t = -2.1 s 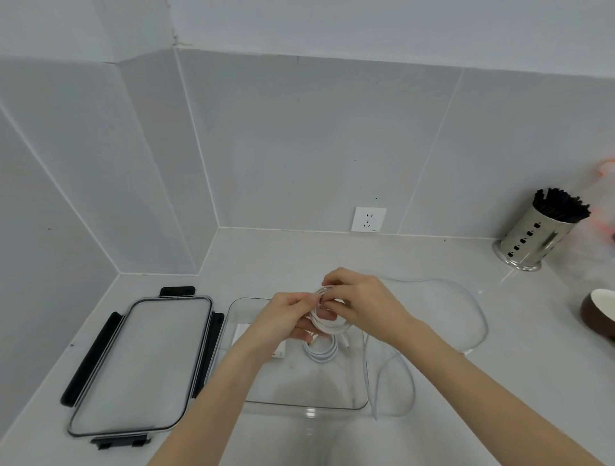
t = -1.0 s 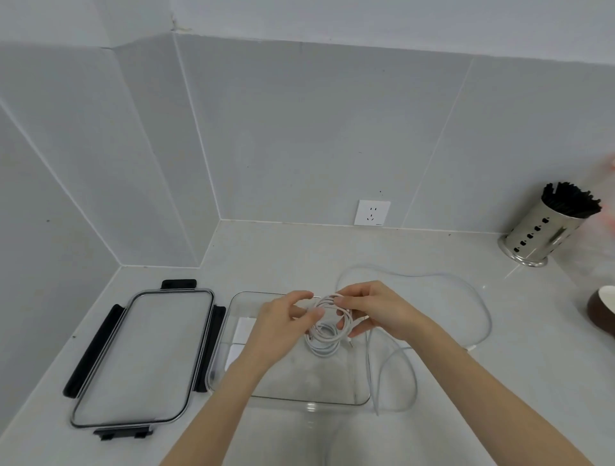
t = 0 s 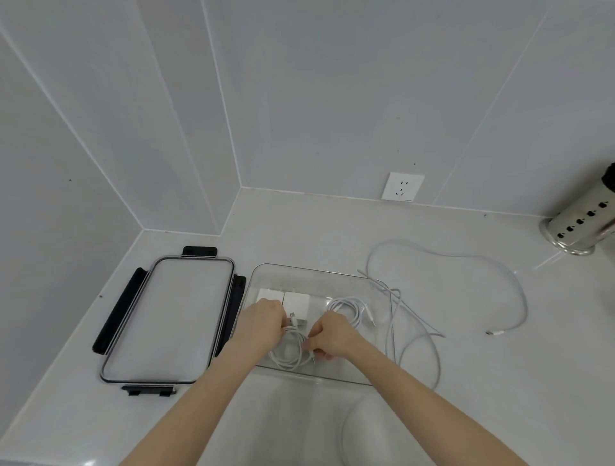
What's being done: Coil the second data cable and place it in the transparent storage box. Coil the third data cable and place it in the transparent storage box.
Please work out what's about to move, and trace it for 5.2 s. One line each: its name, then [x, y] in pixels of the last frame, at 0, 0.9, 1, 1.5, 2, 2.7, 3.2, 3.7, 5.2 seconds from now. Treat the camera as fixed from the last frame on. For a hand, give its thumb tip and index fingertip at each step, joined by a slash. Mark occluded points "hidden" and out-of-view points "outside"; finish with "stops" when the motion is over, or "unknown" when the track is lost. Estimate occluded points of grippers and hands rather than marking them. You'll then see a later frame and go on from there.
white data cable: [290, 348] [294, 351] [296, 352] [319, 355] stops
long white data cable: [418, 307] [418, 307] [418, 307] [418, 307] [426, 311] [425, 287] [455, 292] [455, 298] [408, 257]
left hand: [278, 324]/[284, 324] [272, 328]/[274, 322] [283, 321]/[280, 319] [403, 324]/[388, 317] [407, 281]/[408, 296] [351, 220]/[356, 230] [420, 241]/[431, 249] [437, 249]/[449, 257] [344, 216]/[348, 207]
right hand: [309, 347]/[313, 354] [309, 330]/[306, 325] [315, 314]/[309, 308] [443, 304]/[430, 296] [430, 321]/[416, 327] [515, 281]/[521, 302] [503, 311]/[499, 308] [428, 248]/[424, 240] [540, 235]/[529, 252]

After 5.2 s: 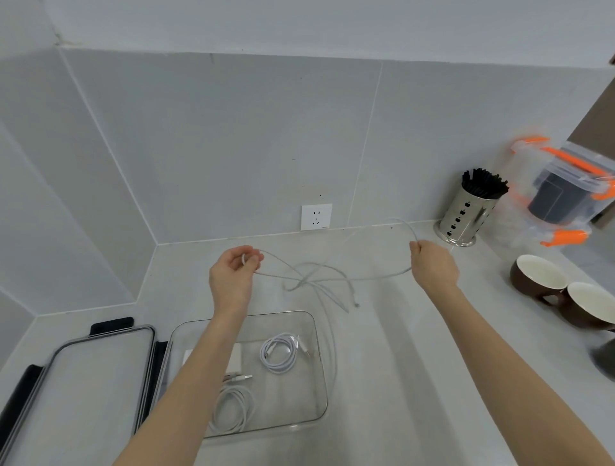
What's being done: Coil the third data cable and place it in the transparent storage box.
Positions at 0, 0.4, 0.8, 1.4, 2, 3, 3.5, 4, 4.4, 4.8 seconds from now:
long white data cable: [322, 283] [313, 301] [304, 305] [314, 300] [344, 262] [321, 317] [316, 317] [306, 313] [295, 303] [303, 307]
left hand: [253, 258]/[253, 250] [268, 266]/[270, 259] [296, 275]/[297, 268] [300, 277]/[297, 271] [287, 278]/[288, 286] [289, 231]/[293, 237] [311, 262]/[324, 284] [277, 232]/[297, 212] [257, 257]/[273, 251] [276, 256]/[304, 295]
right hand: [419, 240]/[418, 256] [413, 279]/[390, 276] [317, 262]/[318, 269] [317, 267]/[318, 279] [394, 149]/[406, 173] [330, 222]/[314, 205] [291, 222]/[278, 227] [271, 268]/[266, 272] [277, 290]/[271, 292] [284, 261]/[285, 257]

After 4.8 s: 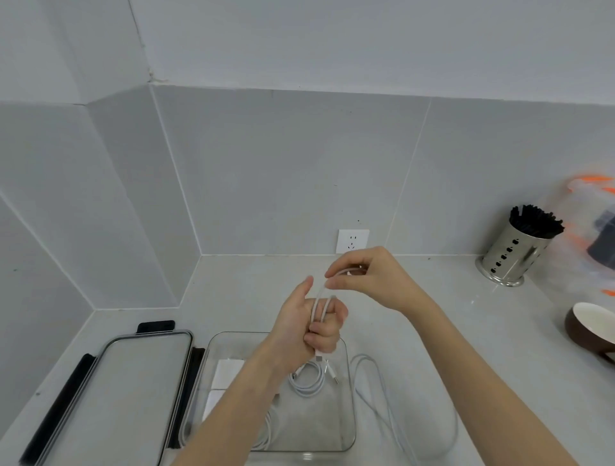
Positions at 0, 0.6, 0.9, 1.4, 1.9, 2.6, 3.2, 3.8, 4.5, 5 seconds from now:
long white data cable: [341, 331] [346, 329] [346, 330] [319, 327] [342, 325] [309, 296] [335, 317] [293, 278] [334, 321] [291, 280]
left hand: [317, 277]/[344, 319] [322, 281]/[330, 297] [325, 276]/[327, 286] [285, 254]/[293, 264] [319, 283]/[322, 311] [275, 243]/[286, 247] [319, 294]/[329, 317] [273, 242]/[279, 251] [321, 290]/[329, 318] [271, 241]/[275, 246]
right hand: [326, 283]/[327, 280] [331, 278]/[329, 294] [327, 274]/[322, 290] [308, 323]/[294, 316] [323, 290]/[317, 290] [315, 315]/[300, 320] [316, 299]/[320, 297] [311, 318]/[295, 320] [329, 286]/[329, 285] [310, 326]/[310, 336]

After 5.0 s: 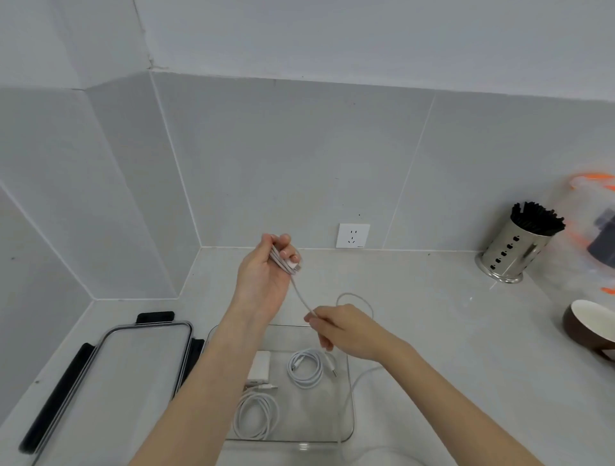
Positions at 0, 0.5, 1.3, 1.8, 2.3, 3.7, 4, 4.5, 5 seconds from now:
long white data cable: [291, 272] [310, 307] [279, 271] [313, 319] [315, 306] [312, 304] [302, 272] [302, 286] [314, 288]
left hand: [272, 233]/[276, 238] [311, 286]/[318, 309] [281, 252]/[286, 266] [316, 283]/[315, 314] [314, 274]/[315, 293] [312, 277]/[307, 291] [291, 243]/[292, 253] [309, 279]/[308, 292] [306, 255]/[319, 271]
right hand: [310, 319]/[310, 329] [311, 288]/[316, 288] [300, 313]/[299, 322] [311, 297]/[315, 292] [319, 271]/[318, 279] [325, 277]/[318, 285] [323, 296]/[315, 313] [313, 309]/[312, 322] [332, 272]/[323, 279]

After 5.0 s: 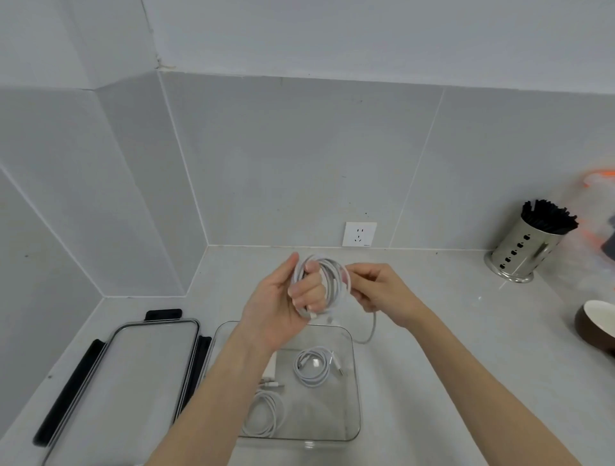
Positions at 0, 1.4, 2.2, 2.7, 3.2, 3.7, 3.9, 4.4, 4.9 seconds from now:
long white data cable: [321, 286] [318, 325] [311, 315] [312, 316] [318, 304] [317, 297] stops
left hand: [312, 253]/[326, 269] [305, 275]/[323, 311] [298, 306]/[296, 326] [303, 311]/[303, 329] [309, 298]/[313, 319] [307, 290]/[307, 309] [308, 287]/[309, 304] [303, 287]/[306, 305] [308, 295]/[312, 308]
right hand: [339, 271]/[330, 278] [313, 289]/[321, 317] [337, 293]/[331, 300] [319, 306]/[317, 302] [323, 295]/[323, 278] [338, 297]/[322, 294] [343, 288]/[337, 289] [353, 296]/[348, 308] [337, 291]/[332, 286]

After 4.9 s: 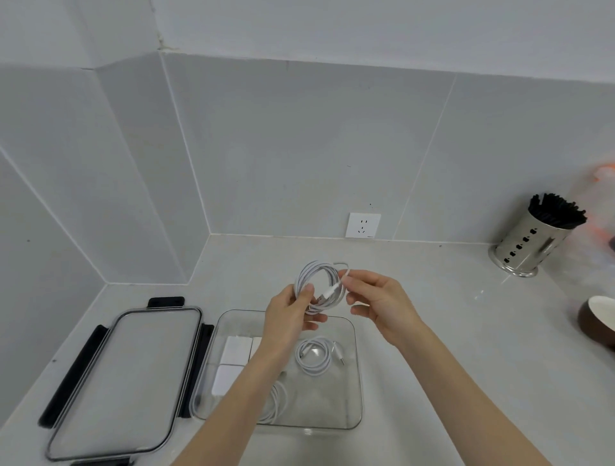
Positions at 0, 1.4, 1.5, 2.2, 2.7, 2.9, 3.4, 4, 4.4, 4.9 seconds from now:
long white data cable: [320, 285] [331, 301] [331, 299] [326, 301] [319, 319] [313, 335] [314, 343] [312, 390] [315, 401] [316, 403]
left hand: [311, 285]/[316, 298] [330, 299]/[338, 303] [327, 297]/[336, 301] [321, 303]/[327, 309] [315, 317]/[323, 322] [310, 330]/[314, 338] [298, 346]/[302, 357] [294, 379]/[295, 383] [297, 389]/[298, 391] [280, 368]/[283, 360]
right hand: [341, 282]/[337, 276] [337, 295]/[324, 303] [339, 289]/[320, 298] [338, 306]/[330, 299] [333, 328]/[321, 313] [327, 331]/[321, 334] [325, 341]/[323, 334] [334, 382]/[331, 375] [333, 375]/[328, 370] [327, 352]/[322, 357]

